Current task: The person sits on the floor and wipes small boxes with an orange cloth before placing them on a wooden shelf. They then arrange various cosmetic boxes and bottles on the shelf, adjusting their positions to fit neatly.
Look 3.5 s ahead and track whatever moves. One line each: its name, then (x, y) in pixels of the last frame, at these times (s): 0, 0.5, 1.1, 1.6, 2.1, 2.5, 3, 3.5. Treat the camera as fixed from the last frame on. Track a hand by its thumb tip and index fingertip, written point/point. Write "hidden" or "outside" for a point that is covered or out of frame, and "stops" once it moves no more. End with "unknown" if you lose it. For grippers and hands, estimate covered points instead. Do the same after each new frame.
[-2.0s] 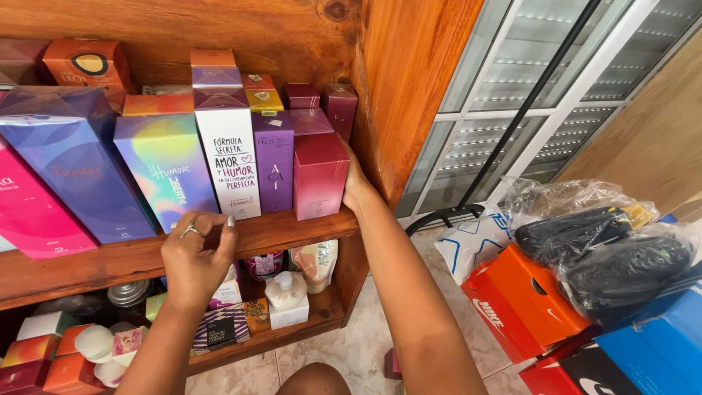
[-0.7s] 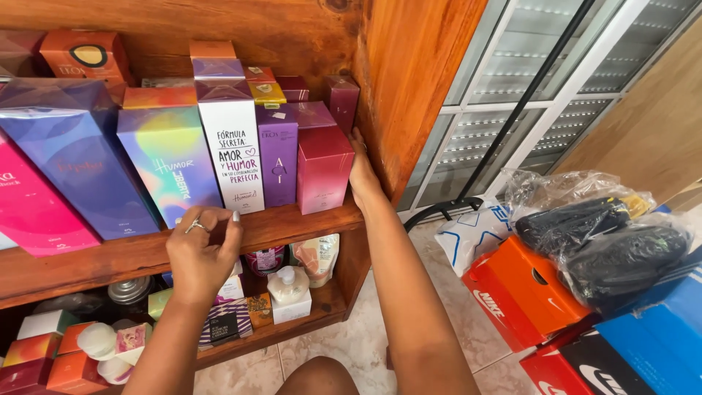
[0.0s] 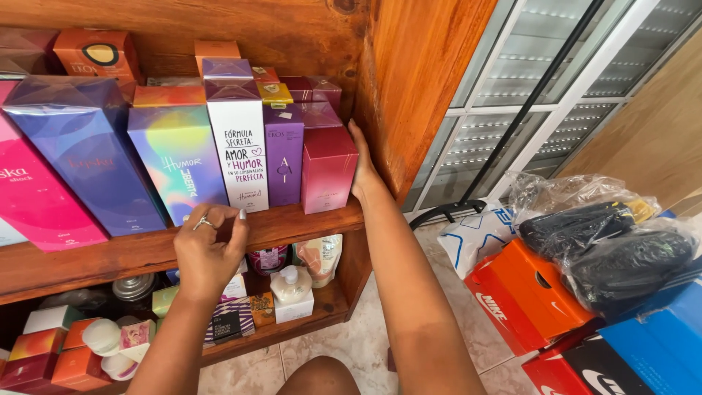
left hand: (238, 213)/(239, 218) (259, 223)/(258, 223) (322, 249)/(327, 213) (316, 265)/(334, 228) (358, 378)/(343, 368) (357, 381)/(338, 376) (357, 383)/(342, 377) outside
right hand: (343, 127)/(338, 126) (341, 127)/(330, 132) (333, 126)/(315, 138) (343, 137)/(329, 129) (479, 354)/(474, 355) outside (427, 387)/(435, 355) (398, 368)/(409, 346)

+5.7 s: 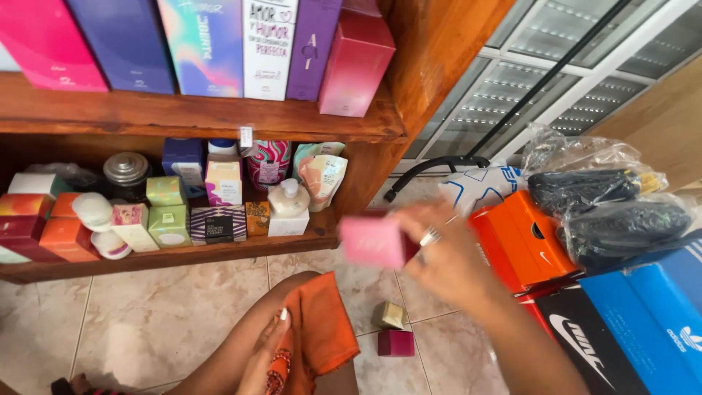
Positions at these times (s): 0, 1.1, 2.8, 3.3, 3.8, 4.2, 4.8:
orange cloth: (316, 332) (297, 345) hidden hidden outside (348, 384) (374, 354)
small red-pink box: (375, 241) (393, 109) hidden hidden hidden hidden hidden
magenta Ilia box: (396, 343) (396, 343) (396, 343) (396, 343) (400, 350) (406, 370) (391, 382)
left hand: (282, 312)/(278, 315) (263, 329)/(266, 324) unknown
right hand: (405, 258)/(390, 221) (409, 120)/(403, 70) (400, 139)/(379, 100) (422, 366)/(426, 340) (401, 375)/(411, 344) (404, 382)/(411, 369) (382, 387)/(378, 363)

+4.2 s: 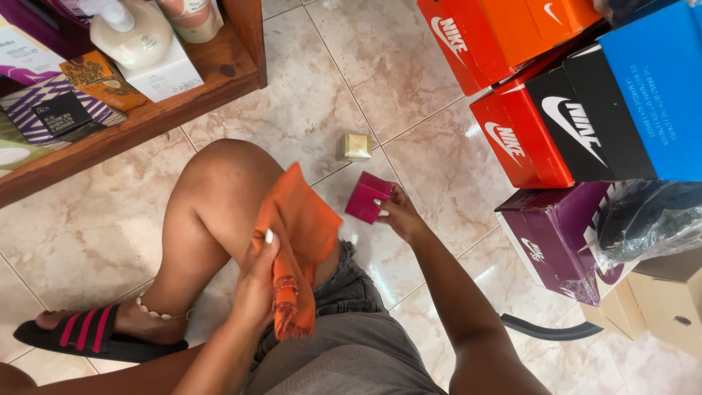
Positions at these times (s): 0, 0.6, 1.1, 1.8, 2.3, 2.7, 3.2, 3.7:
orange cloth: (296, 244) (315, 207) (287, 265) (283, 253) (276, 245) (271, 252) (260, 267) (232, 256)
small gold box: (354, 147) (354, 147) (354, 147) (354, 147) (354, 147) (352, 147) (348, 170) (311, 220)
magenta Ilia box: (369, 197) (341, 231) (329, 220) (356, 188) (358, 209) stops
left hand: (279, 227)/(286, 222) (333, 220)/(325, 195) (264, 231)/(290, 246) (243, 239)/(277, 230) (235, 230)/(272, 222) (230, 236)/(265, 227) (228, 244)/(266, 243) (199, 253)/(232, 264)
right hand: (374, 202)/(381, 186) (346, 221)/(339, 198) (354, 212)/(344, 192) (360, 202)/(371, 175) (368, 229)/(370, 198) (362, 162)/(364, 128) (363, 161)/(353, 151) (331, 213)/(313, 190)

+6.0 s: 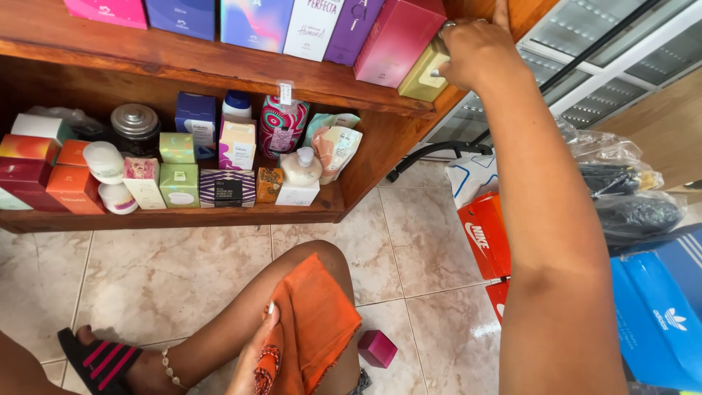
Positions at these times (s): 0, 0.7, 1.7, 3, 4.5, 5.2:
orange cloth: hidden (285, 316) (337, 278) (323, 271) stops
magenta Ilia box: (377, 349) (377, 349) (390, 337) (221, 374) (234, 353) (251, 350)
right hand: (437, 69)/(456, 62) (467, 87)/(483, 68) (397, 346)/(402, 326) (254, 369)/(242, 342) (285, 375)/(275, 367) (300, 363)/(274, 342)

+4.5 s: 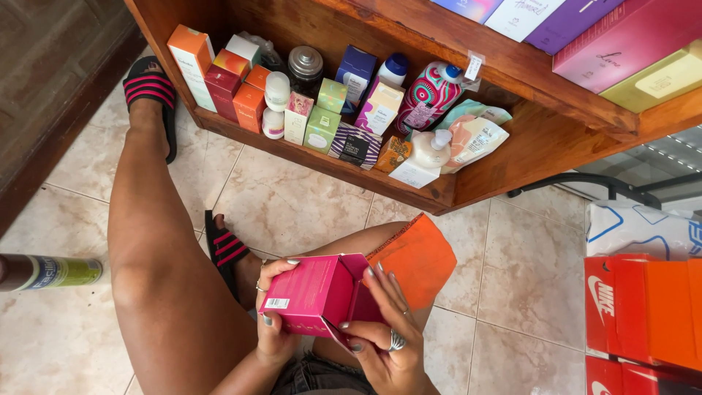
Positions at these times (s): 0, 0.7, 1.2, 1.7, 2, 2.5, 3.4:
magenta Ilia box: (313, 296) (325, 300) (328, 320) (329, 332) (335, 348) (336, 340) (320, 300)
left hand: (269, 317)/(292, 269) (276, 263)/(317, 257) (285, 278)/(325, 271) (297, 285)/(338, 282) (306, 294)/(346, 294) (302, 288)/(343, 292) (273, 280)/(308, 261)
right hand: (353, 340)/(343, 327) (372, 337)/(353, 305) (334, 331)/(334, 288) (348, 337)/(342, 341) (350, 331)/(350, 334) (355, 347)/(358, 321) (348, 290)/(368, 298)

